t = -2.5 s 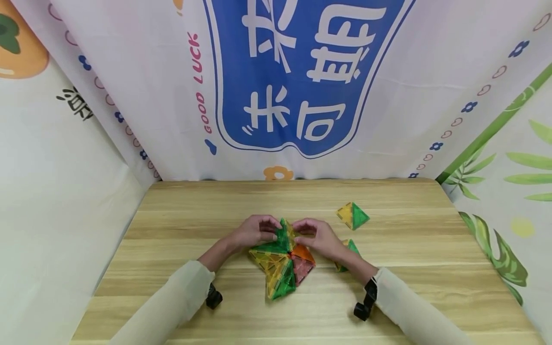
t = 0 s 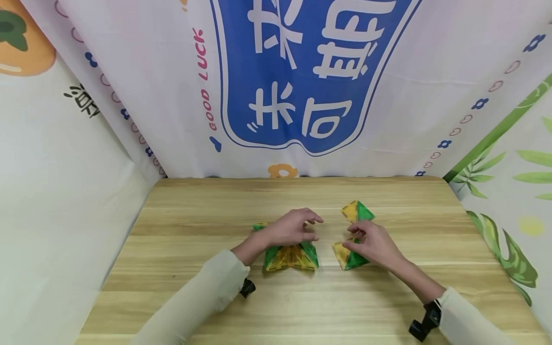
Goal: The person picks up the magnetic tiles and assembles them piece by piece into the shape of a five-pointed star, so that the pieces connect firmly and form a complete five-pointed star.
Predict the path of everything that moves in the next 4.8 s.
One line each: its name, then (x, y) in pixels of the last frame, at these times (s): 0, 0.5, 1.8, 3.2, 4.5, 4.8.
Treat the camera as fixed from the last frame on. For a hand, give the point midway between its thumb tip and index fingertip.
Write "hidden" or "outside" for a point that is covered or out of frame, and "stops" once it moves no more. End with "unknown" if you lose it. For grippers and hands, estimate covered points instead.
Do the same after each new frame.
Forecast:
yellow-green magnetic tile pair: (348, 255) (349, 253) (342, 249) (289, 210) (287, 217) (288, 218)
left hand: (313, 230) (324, 238) (326, 243) (274, 207) (278, 205) (284, 207)
right hand: (337, 237) (342, 250) (334, 249) (289, 207) (290, 237) (294, 253)

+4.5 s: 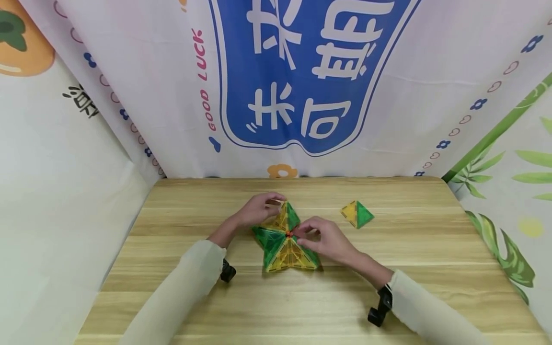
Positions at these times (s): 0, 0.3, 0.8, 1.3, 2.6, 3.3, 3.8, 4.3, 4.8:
magnetic tile star assembly: (287, 245) (287, 245) (293, 247) (305, 250) stops
yellow-green magnetic tile pair: (286, 218) (287, 218) (279, 225) (286, 235) stops
yellow-green magnetic tile pair: (357, 214) (357, 214) (357, 214) (357, 214) (339, 207) (328, 208) (324, 210) (318, 210) (307, 211)
left hand: (277, 205) (283, 207) (270, 218) (273, 227) (312, 206) (313, 203) (309, 205) (302, 205) (292, 205)
right hand: (289, 237) (293, 254) (311, 242) (323, 231) (333, 207) (320, 207) (316, 208) (316, 206) (304, 207)

